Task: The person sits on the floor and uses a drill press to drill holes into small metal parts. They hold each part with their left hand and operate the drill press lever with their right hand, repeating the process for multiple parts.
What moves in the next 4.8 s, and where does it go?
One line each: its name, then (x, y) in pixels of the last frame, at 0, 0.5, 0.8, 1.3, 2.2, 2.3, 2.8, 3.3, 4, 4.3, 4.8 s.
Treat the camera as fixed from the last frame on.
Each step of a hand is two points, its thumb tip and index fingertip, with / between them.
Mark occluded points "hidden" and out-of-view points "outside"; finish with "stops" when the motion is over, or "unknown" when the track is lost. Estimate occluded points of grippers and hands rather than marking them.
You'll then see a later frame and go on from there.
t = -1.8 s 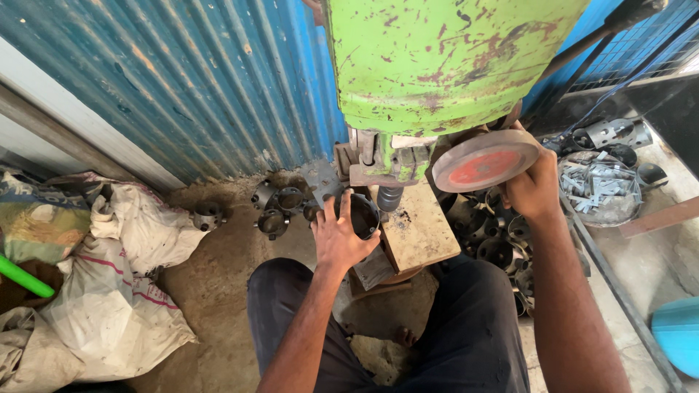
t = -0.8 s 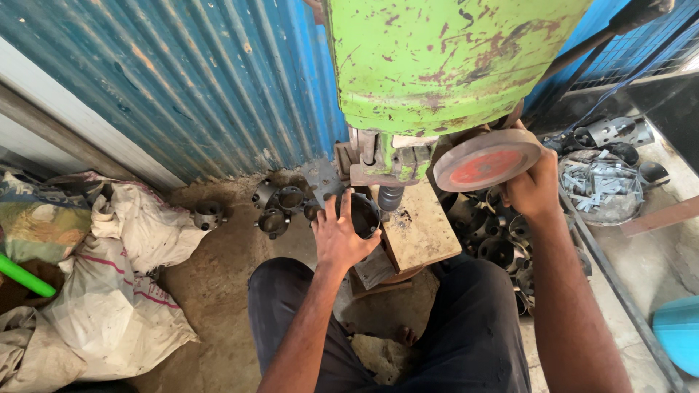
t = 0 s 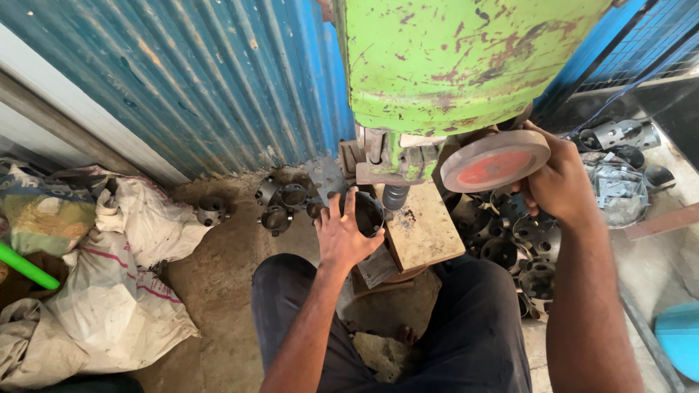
metal ring part with studs: (363, 215) (363, 216) (363, 216) (362, 216) (353, 216) (317, 210) (267, 323) (243, 237) stops
drill press feed lever: (526, 118) (528, 115) (527, 115) (526, 116) (536, 124) (540, 124) hidden hidden (508, 93) (501, 100) (498, 92)
left hand: (379, 234)/(350, 189) (380, 235)/(350, 189) (379, 235)/(349, 189) (378, 235)/(350, 189) (370, 236)/(333, 187) (339, 231)/(287, 190) (278, 306)/(234, 299) (223, 218)/(211, 223) (538, 225)/(521, 199) (515, 211)/(494, 198) (514, 217)/(497, 200)
right hand: (526, 155)/(507, 134) (517, 156)/(499, 151) (516, 156)/(497, 147) (516, 155)/(498, 159) (544, 152)/(514, 145) (545, 151)/(521, 145) (510, 143)/(496, 128) (529, 167)/(520, 140) (521, 142)/(514, 114) (511, 143)/(510, 117) (513, 141)/(502, 113)

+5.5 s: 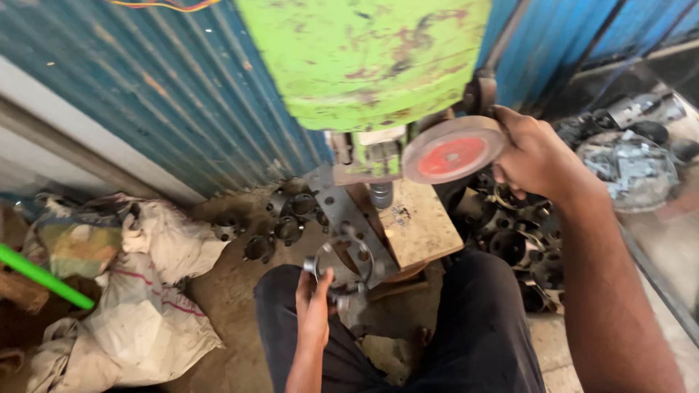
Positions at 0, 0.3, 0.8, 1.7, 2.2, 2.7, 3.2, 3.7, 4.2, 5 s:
metal ring part with studs: (342, 267) (342, 241) (348, 238) (356, 220) (356, 217) (358, 219) (332, 220) (254, 273) hidden hidden
drill press feed lever: (486, 96) (485, 101) (487, 100) (492, 110) (491, 109) (510, 111) hidden hidden hidden (458, 91)
left hand: (329, 268)/(312, 261) (329, 244)/(321, 239) (361, 256)/(309, 217) (374, 243)/(343, 193) (374, 241)/(342, 191) (314, 204)/(309, 184) (316, 217)/(314, 206) (244, 269)/(247, 278) (230, 260)/(220, 255) (554, 312)/(550, 291)
right hand: (501, 147)/(484, 111) (502, 151)/(480, 127) (502, 154)/(484, 118) (501, 145)/(478, 142) (498, 154)/(473, 140) (511, 123)/(497, 131) (506, 128)/(498, 140) (471, 143)/(467, 144) (450, 143)/(445, 125) (471, 121)/(462, 137)

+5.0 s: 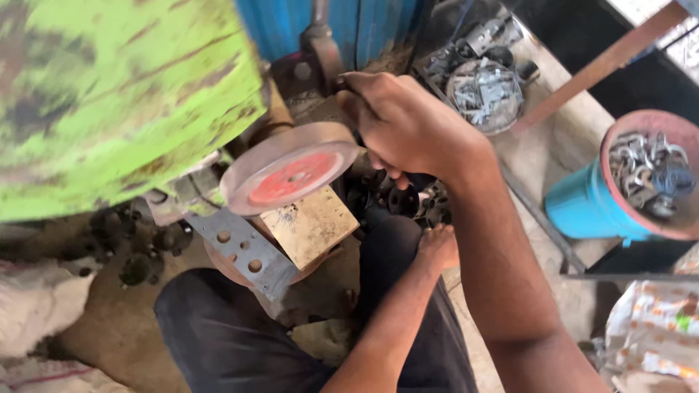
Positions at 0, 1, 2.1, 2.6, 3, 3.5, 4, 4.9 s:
metal ring part with studs: hidden (328, 289) (241, 227) stops
drill press feed lever: (323, 57) (346, 63) (371, 77) (360, 82) (357, 85) (363, 85) (364, 83) (359, 70)
left hand: (461, 254)/(455, 236) (330, 345)/(327, 308) (265, 253)/(224, 196) stops
right hand: (348, 95)/(343, 115) (369, 111)/(352, 109) (372, 100)/(367, 109) (371, 113)/(356, 106) (374, 120)/(348, 111) (365, 125)/(345, 99) (371, 128)/(354, 97) (360, 131)/(354, 71)

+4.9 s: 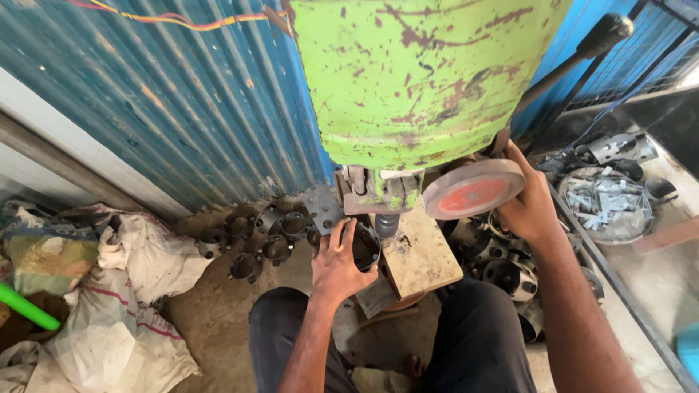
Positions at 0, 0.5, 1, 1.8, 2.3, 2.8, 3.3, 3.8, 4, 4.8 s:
left hand: (373, 268)/(352, 218) (375, 268)/(351, 221) (378, 265)/(352, 219) (379, 265)/(353, 216) (377, 265)/(354, 216) (377, 263)/(354, 216) (379, 252)/(337, 217) (383, 266)/(347, 214) stops
right hand: (493, 185)/(498, 137) (499, 185)/(491, 141) (505, 183)/(492, 141) (499, 178)/(490, 145) (504, 178)/(493, 140) (491, 178)/(481, 162) (519, 162)/(507, 173) (508, 156)/(502, 173) (510, 169)/(493, 167) (512, 180)/(488, 159)

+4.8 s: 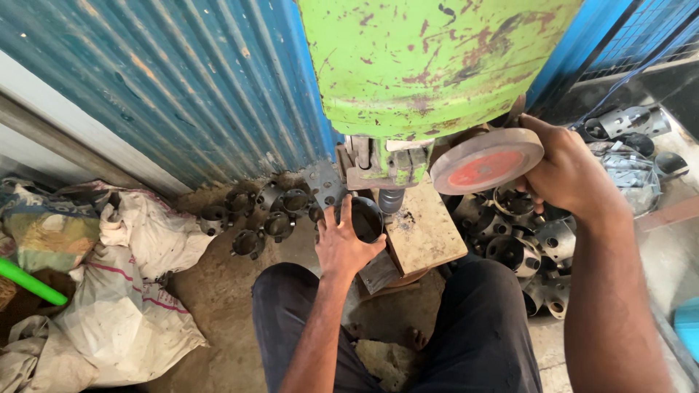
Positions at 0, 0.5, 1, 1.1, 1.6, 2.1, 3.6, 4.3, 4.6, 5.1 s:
drill press feed lever: (518, 112) (523, 114) (529, 100) (523, 107) (516, 107) (521, 110) (518, 106) stops
left hand: (383, 240)/(347, 193) (385, 241)/(348, 195) (385, 244)/(347, 197) (384, 244)/(347, 196) (381, 240)/(346, 192) (381, 241)/(343, 195) (381, 239)/(344, 193) (379, 237)/(346, 191) (379, 236)/(344, 189) (364, 253)/(347, 185)
right hand: (522, 155)/(497, 133) (514, 165)/(508, 151) (512, 151)/(516, 103) (506, 155)/(500, 122) (510, 149)/(493, 129) (512, 153)/(494, 150) (515, 148)/(499, 146) (503, 147)/(494, 142) (514, 147)/(495, 144) (520, 120)/(510, 129)

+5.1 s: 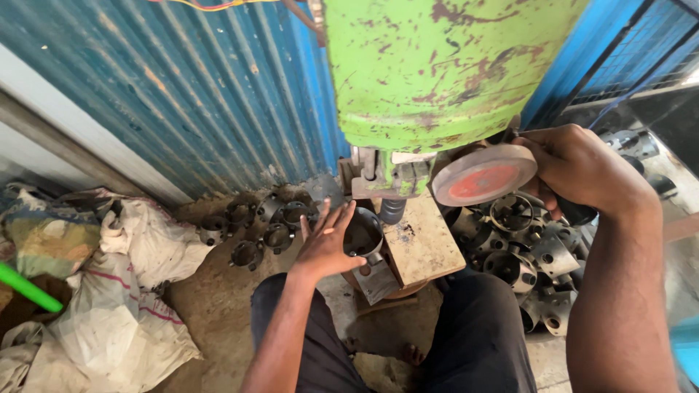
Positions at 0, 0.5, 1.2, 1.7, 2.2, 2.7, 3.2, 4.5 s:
left hand: (365, 269)/(349, 202) (379, 253)/(350, 204) stops
right hand: (516, 145)/(506, 152) (514, 148)/(507, 161) (519, 164)/(498, 159) (520, 170)/(501, 167) (526, 171)/(501, 163) (510, 168)/(497, 159) (512, 170)/(498, 157) (494, 176)/(483, 167)

